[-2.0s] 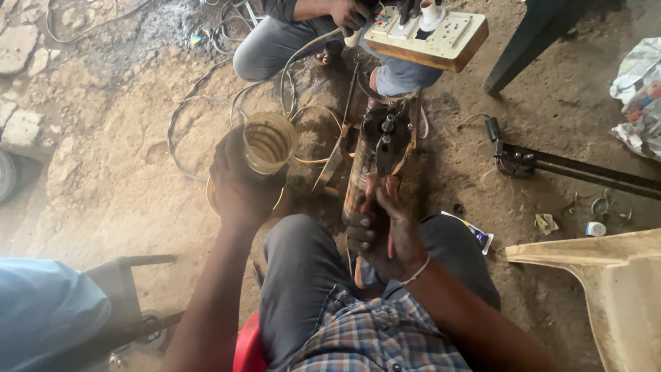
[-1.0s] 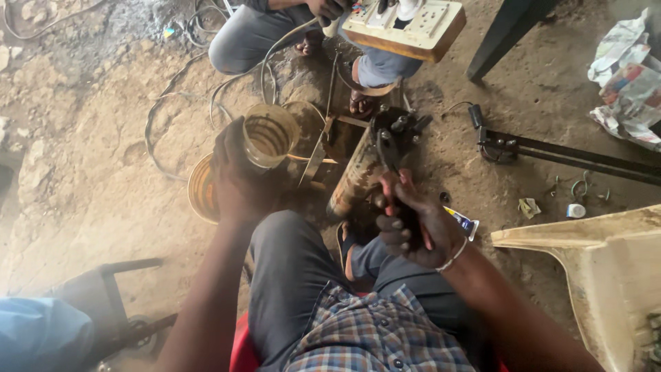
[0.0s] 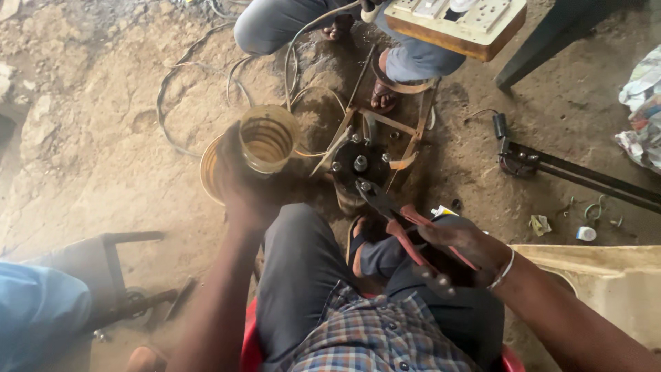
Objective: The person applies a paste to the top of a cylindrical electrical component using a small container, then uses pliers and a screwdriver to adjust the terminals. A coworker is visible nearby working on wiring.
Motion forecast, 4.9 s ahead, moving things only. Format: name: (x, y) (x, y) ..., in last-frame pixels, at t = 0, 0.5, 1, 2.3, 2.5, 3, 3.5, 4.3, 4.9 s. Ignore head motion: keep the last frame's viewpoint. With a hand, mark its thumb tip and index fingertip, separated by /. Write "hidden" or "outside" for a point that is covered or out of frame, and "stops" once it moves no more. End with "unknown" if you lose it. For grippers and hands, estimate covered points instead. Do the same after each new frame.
clear plastic jar: (266, 143) (261, 140) (259, 164) (357, 121) (358, 115) (359, 108) (361, 106) (348, 124) (358, 112)
red-handled pliers: (403, 220) (430, 212) (454, 206) (426, 192) (430, 192) stops
cylindrical metal pump motor: (357, 178) (377, 173) (391, 176) (395, 161) (399, 160) stops
left hand: (299, 162)/(236, 120) (285, 155)/(230, 118) (289, 175)/(229, 145) (354, 155)/(354, 85) (355, 146)/(371, 80) (363, 119)/(387, 75) (365, 129)/(386, 77) (351, 157)/(348, 93) (362, 126)/(387, 80)
right hand: (424, 222)/(401, 231) (456, 212)/(424, 205) (480, 204)/(445, 220) (440, 192)/(413, 198) (445, 192)/(419, 198) (449, 193)/(425, 210) stops

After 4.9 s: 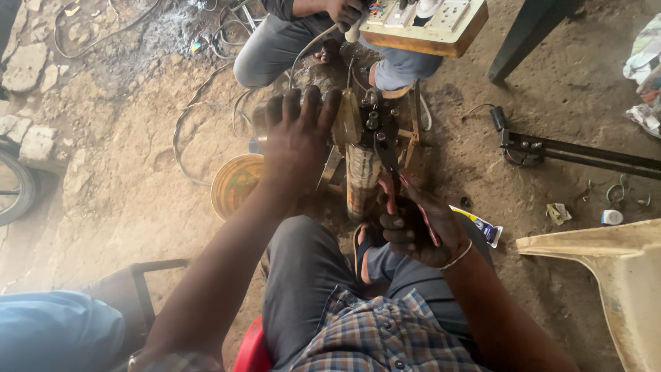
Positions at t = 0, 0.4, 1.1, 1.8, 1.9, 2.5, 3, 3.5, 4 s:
clear plastic jar: (315, 119) (315, 118) (263, 136) (200, 255) (202, 255) (198, 260) (199, 259) (201, 257) (207, 255)
left hand: (322, 131)/(334, 87) (325, 129)/(337, 87) (289, 151)/(240, 118) (226, 254)/(188, 252) (225, 257)/(184, 254) (223, 259)/(179, 261) (223, 258)/(177, 262) (225, 257)/(179, 259) (231, 254)/(185, 257)

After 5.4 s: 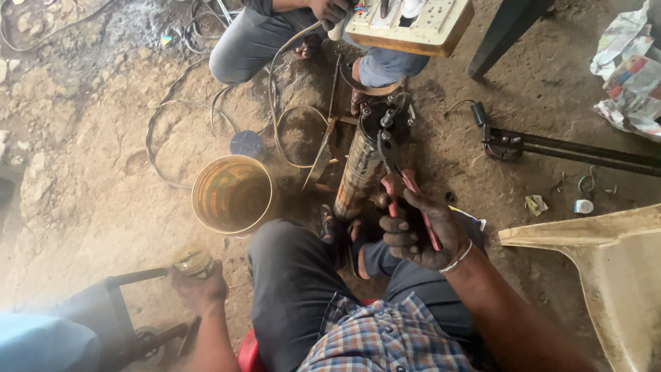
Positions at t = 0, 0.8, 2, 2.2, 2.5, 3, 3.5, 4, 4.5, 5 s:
clear plastic jar: (193, 263) (192, 262) (192, 263) (191, 263) (192, 262) (192, 263) (240, 136) (288, 99) (286, 97) (287, 93)
red-handled pliers: (399, 183) (373, 172) stops
cylindrical metal pump motor: (368, 157) (350, 149) (347, 154) (348, 154) (348, 153) (343, 154) (347, 153) stops
left hand: (219, 260)/(167, 266) (218, 261)/(174, 262) (217, 261)/(167, 264) (217, 262)/(166, 266) (218, 262)/(169, 263) (215, 258)/(167, 260) (259, 156)/(218, 115) (303, 115)/(316, 65) (298, 104)/(320, 65) (308, 114)/(316, 59)
right hand: (412, 190)/(388, 204) (383, 181)/(363, 198) (384, 181)/(362, 198) (384, 180)/(362, 197) (384, 181)/(362, 198) (377, 179)/(357, 196) (376, 177)/(357, 197) (379, 177)/(362, 200) stops

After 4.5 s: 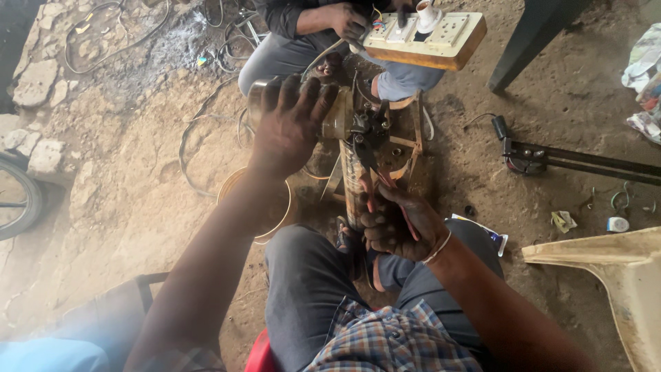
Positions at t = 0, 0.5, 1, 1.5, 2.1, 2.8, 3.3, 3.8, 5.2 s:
clear plastic jar: (303, 110) (303, 106) (303, 108) (302, 107) (269, 134) (221, 238) (223, 232) (239, 197) (302, 108)
left hand: (313, 116)/(333, 81) (322, 125)/(329, 76) (322, 120)/(332, 81) (315, 115)/(333, 80) (293, 152)/(250, 119) (243, 244)/(208, 236) (247, 234)/(209, 229) (256, 197)/(228, 182) (319, 124)/(337, 86)

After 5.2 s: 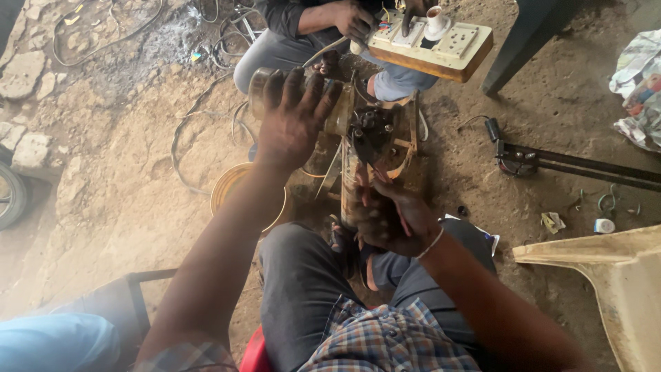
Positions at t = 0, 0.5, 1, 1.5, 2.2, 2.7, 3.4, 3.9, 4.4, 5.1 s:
clear plastic jar: (302, 101) (230, 140) (216, 194) (253, 144) (306, 94) (307, 90) (225, 165) (216, 229) (210, 219) (259, 200)
cylindrical metal pump motor: (359, 160) (357, 161) (354, 162) (358, 160) (358, 160) (359, 160) (358, 160) (358, 160) (349, 170) (352, 169)
left hand: (318, 117)/(337, 79) (251, 159)/(218, 134) (240, 193)/(209, 186) (263, 160)/(240, 128) (328, 127)/(339, 82) (326, 114)/(348, 83) (249, 166)/(212, 153) (240, 227)/(197, 230) (233, 206)/(200, 213) (236, 227)/(192, 230)

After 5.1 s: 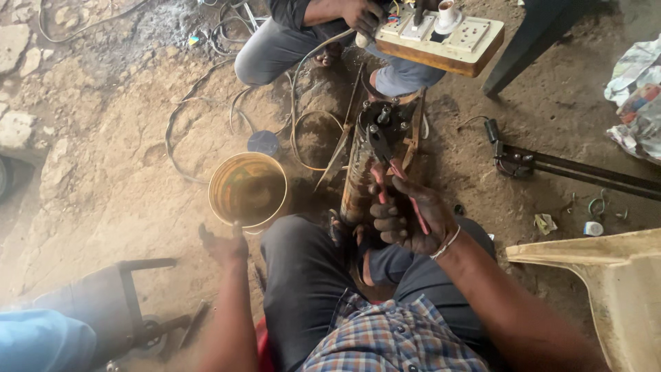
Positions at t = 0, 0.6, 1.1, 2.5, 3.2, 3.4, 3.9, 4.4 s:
red-handled pliers: (386, 170) (383, 189) (380, 228) (379, 227) (376, 225) (373, 230) (401, 244) (395, 233)
cylindrical metal pump motor: (369, 159) (371, 169) (370, 188) (352, 182) (352, 184) (355, 186) (357, 187) (357, 179)
left hand: (238, 217)/(192, 219) (227, 225)/(190, 223) (234, 221)/(197, 216) (275, 197)/(263, 186) (354, 173)/(364, 150) (359, 165)/(361, 159) (342, 170)/(364, 157) (343, 175)/(347, 172)
right hand: (399, 179)/(379, 192) (393, 201)/(372, 211) (390, 243)/(368, 248) (394, 238)/(372, 251) (383, 255)/(363, 257) (398, 276)/(358, 256) (416, 291)/(380, 268) (404, 276)/(380, 257)

